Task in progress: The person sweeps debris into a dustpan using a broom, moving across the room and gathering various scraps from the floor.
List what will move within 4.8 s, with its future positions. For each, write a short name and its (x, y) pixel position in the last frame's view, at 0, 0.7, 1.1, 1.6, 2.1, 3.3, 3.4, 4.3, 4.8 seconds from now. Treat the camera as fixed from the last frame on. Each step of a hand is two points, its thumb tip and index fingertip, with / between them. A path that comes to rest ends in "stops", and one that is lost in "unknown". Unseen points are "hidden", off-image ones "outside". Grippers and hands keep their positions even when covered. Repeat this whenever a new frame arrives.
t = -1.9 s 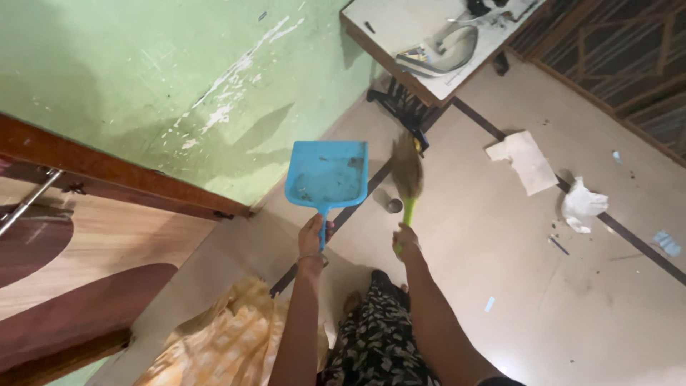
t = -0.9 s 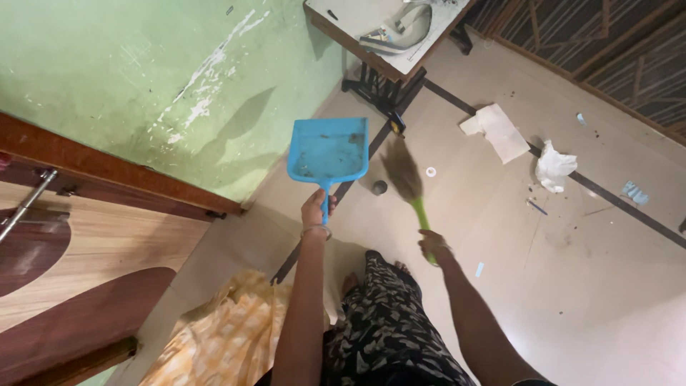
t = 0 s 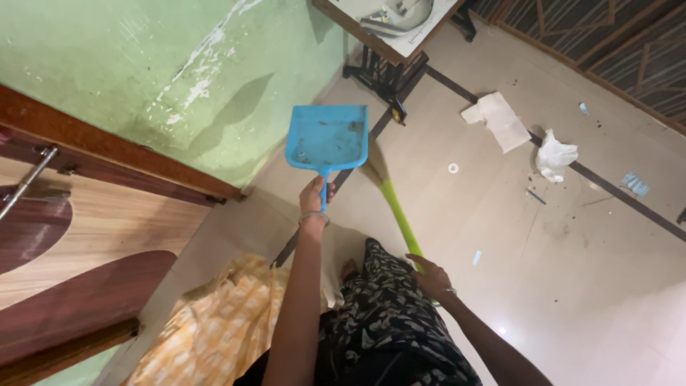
blue plastic dustpan: (327, 138) (324, 161) (308, 167) (298, 165) (306, 178) (381, 184) (382, 184) (377, 157) (362, 122)
grass broom with green handle: (386, 186) (388, 219) (375, 192) (374, 185) (332, 220) (420, 235) (443, 228) (413, 165) (397, 130)
small steel cup: hidden (383, 177) (369, 153) (347, 116) stops
left hand: (321, 177)/(327, 177) (321, 199)/(327, 199) (310, 208)/(314, 206) (301, 207)/(306, 204) (309, 216)/(316, 218) (372, 219)/(377, 224) (373, 220)/(379, 227) (367, 188)/(371, 190) (347, 155)/(351, 158)
right hand: (413, 274)/(408, 255) (396, 281)/(391, 263) (377, 246)/(374, 231) (384, 254)/(380, 237) (367, 271)/(359, 262) (447, 290)/(440, 282) (462, 279)/(453, 270) (427, 225)/(418, 210) (388, 161)/(389, 150)

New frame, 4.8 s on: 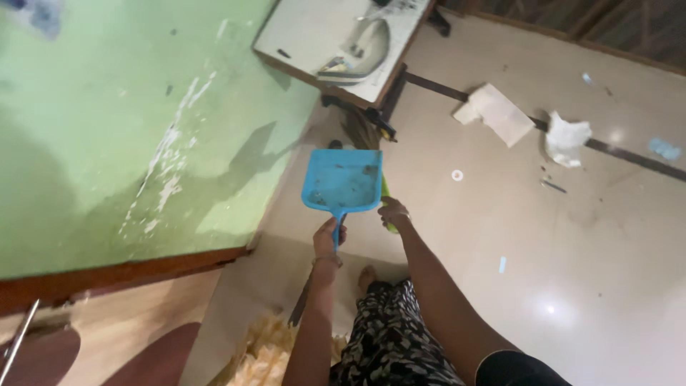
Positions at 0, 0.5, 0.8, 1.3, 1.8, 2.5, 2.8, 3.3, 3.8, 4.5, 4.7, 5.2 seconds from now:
blue plastic dustpan: (343, 180) (379, 175) (404, 171) (447, 191) (482, 202) (540, 222) (571, 237) (551, 224) (581, 234) (631, 264) (604, 248) (526, 211)
grass broom with green handle: (383, 177) (462, 212) (483, 208) (518, 244) (516, 263) (617, 301) (571, 351) (593, 253) (638, 355) (656, 309) (607, 325) (576, 258)
small white ring: (457, 175) (457, 175) (468, 177) (501, 185) (567, 171) stops
dark pen: (554, 187) (554, 187) (554, 187) (554, 187) (554, 187) (554, 187) (554, 187) (582, 186) hidden hidden hidden hidden
left hand: (334, 220)/(339, 220) (362, 204)/(366, 213) (384, 204)/(388, 212) (425, 224)/(430, 233) (459, 234)/(463, 242) (516, 251)/(516, 252) (544, 265)/(543, 265) (528, 254)/(527, 253) (551, 264)/(548, 263) (587, 281)/(582, 285) (562, 266)/(559, 274) (501, 241)/(499, 244)
right hand: (379, 212)/(379, 198) (456, 275)/(455, 258) (464, 294)/(466, 281) (520, 302)/(513, 292) (534, 355)/(522, 333) (567, 375)/(572, 356) (525, 368)/(531, 354) (547, 307)/(551, 291) outside (592, 377)/(601, 358) (541, 374)/(553, 358) (529, 325)/(533, 307)

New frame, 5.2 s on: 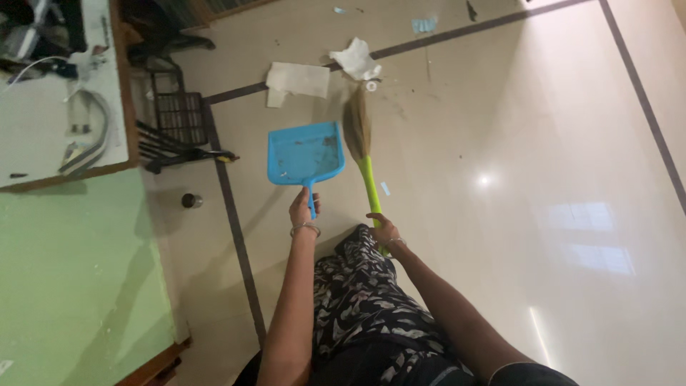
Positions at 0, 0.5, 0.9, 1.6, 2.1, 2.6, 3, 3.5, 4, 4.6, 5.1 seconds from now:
blue plastic dustpan: (305, 154) (270, 149) (285, 110) (371, 117) (377, 147) (377, 152) (380, 153) (380, 151) (381, 155) (384, 161) (370, 164)
grass broom with green handle: (364, 160) (318, 142) (293, 108) (352, 108) (362, 132) (368, 139) (372, 141) (373, 139) (372, 140) (373, 139) (357, 142)
small light blue paper strip: (385, 189) (385, 189) (385, 189) (385, 189) (385, 189) (384, 190) (383, 191) (384, 192) (384, 196) (386, 199) (413, 167)
left hand: (305, 189)/(311, 191) (283, 185)/(288, 186) (288, 148)/(291, 152) (356, 159)/(357, 152) (368, 183)/(368, 175) (366, 187)/(367, 179) (367, 188)/(368, 180) (370, 188)/(370, 179) (370, 193)/(371, 184) (371, 199)/(373, 189) (363, 200)/(361, 191)
right hand: (371, 232)/(368, 216) (338, 223)/(337, 206) (291, 178)/(305, 168) (357, 166)/(359, 163) (384, 192)/(383, 185) (384, 196)/(380, 193) (387, 194)/(383, 191) (385, 205)/(388, 199) (385, 206)/(386, 203) (387, 198)/(388, 201) (406, 170)/(407, 169)

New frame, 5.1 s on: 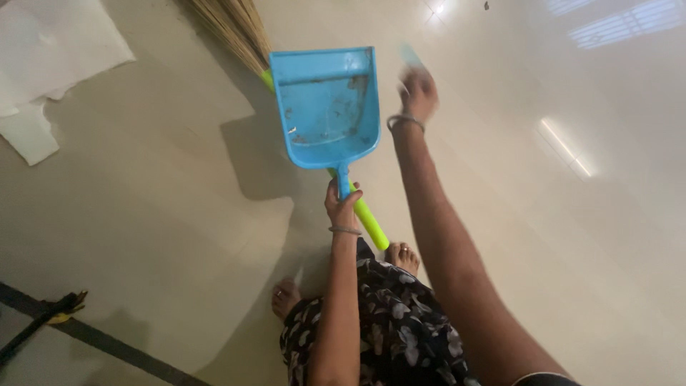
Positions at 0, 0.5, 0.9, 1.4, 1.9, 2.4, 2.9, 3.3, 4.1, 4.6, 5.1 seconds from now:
blue plastic dustpan: (326, 108) (305, 127) (267, 144) (215, 167) (221, 161) (187, 168) (69, 173) (63, 269) outside outside outside
grass broom with green handle: (268, 78) (287, 120) (239, 119) (206, 122) (231, 107) (206, 94) (178, 53) (170, 198) (113, 304) outside outside
small light blue paper strip: (411, 56) hidden hidden hidden outside stops
banana peel: (62, 315) (62, 315) (62, 315) (126, 285) (133, 215) (124, 65) stops
left hand: (360, 193)/(345, 175) (345, 212)/(333, 193) (298, 231)/(293, 221) (279, 239)/(271, 230) (295, 227)/(284, 216) (287, 222)/(271, 216) (242, 246)/(234, 248) (191, 366)/(196, 330) outside/(115, 383) outside outside
right hand: (414, 75)/(413, 71) (315, 92)/(310, 86) (132, 271)/(127, 272) (158, 293)/(145, 286) (115, 230)/(116, 223) (292, 190)/(294, 196) (311, 259)/(319, 243) (465, 359)/(444, 320) (400, 258)/(351, 271) (97, 191)/(94, 189) outside/(112, 381)

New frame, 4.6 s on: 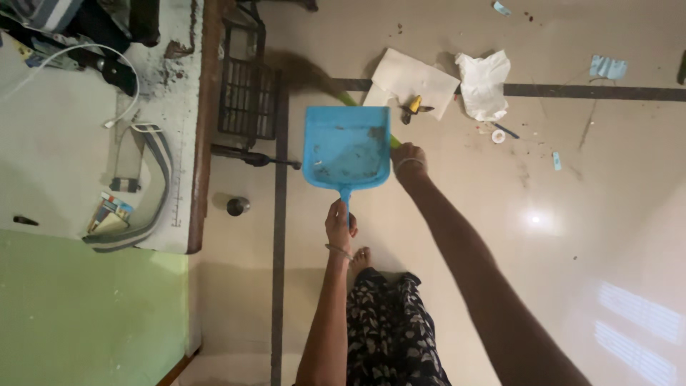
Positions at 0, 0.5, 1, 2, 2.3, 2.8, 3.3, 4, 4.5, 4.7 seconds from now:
blue plastic dustpan: (346, 148) (311, 131) (306, 115) (347, 114) (359, 117) (389, 110) (389, 119) (417, 120) (423, 132) (429, 138)
grass broom with green handle: (348, 101) (345, 133) (331, 106) (357, 104) (428, 89) (414, 144) (435, 171) (413, 218) (509, 175) (534, 157)
banana peel: (414, 107) (414, 107) (414, 107) (414, 107) (414, 107) (414, 107) (429, 112) (521, 102) (535, 100) (540, 97)
flat torn paper sheet: (412, 84) (412, 84) (412, 84) (412, 84) (412, 84) (412, 84) (455, 101) (523, 101) (551, 91) (585, 88)
left hand: (341, 202)/(348, 199) (312, 185)/(319, 182) (308, 175)/(317, 170) (333, 170)/(347, 169) (343, 172)/(357, 170) (364, 167)/(379, 166) (362, 171)/(373, 173) (387, 169)/(397, 175) (394, 179)/(400, 186) (398, 183)/(405, 188)
right hand: (395, 159)/(391, 155) (353, 236)/(353, 217) (326, 184)/(331, 167) (373, 181)/(371, 163) (417, 178)/(419, 160) (414, 260)/(413, 240) (442, 262)/(436, 248) (447, 325)/(444, 305) (496, 276)/(497, 259) (502, 271)/(506, 251)

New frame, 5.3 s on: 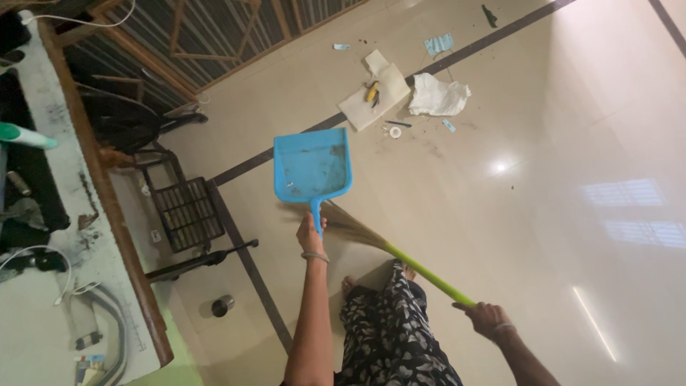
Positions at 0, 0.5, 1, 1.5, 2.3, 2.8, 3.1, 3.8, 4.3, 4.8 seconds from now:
blue plastic dustpan: (312, 165) (339, 161) (383, 146) (389, 167) (436, 160) (493, 173) (503, 182) (552, 148) (542, 106) (554, 45)
grass broom with green handle: (389, 248) (439, 158) (460, 172) (449, 228) (523, 196) (573, 273) (569, 218) (649, 202) (605, 153) (652, 98)
flat torn paper sheet: (374, 94) (392, 83) (402, 77) (377, 87) stops
left hand: (307, 213)/(317, 210) (330, 204)/(339, 206) (374, 192)/(377, 191) (379, 210)/(382, 210) (423, 206)/(425, 206) (479, 219)/(477, 218) (493, 229)/(489, 227) (542, 194)/(536, 190) (537, 152)/(532, 152) (548, 92)/(545, 95)
right hand: (461, 309)/(447, 294) (493, 241)/(484, 224) (464, 285)/(475, 268) (432, 281)/(438, 286) (503, 305)/(524, 279) (571, 336)/(573, 320) (566, 275)/(564, 265) (633, 294)/(637, 277) (605, 213)/(602, 212) (670, 193)/(670, 179)

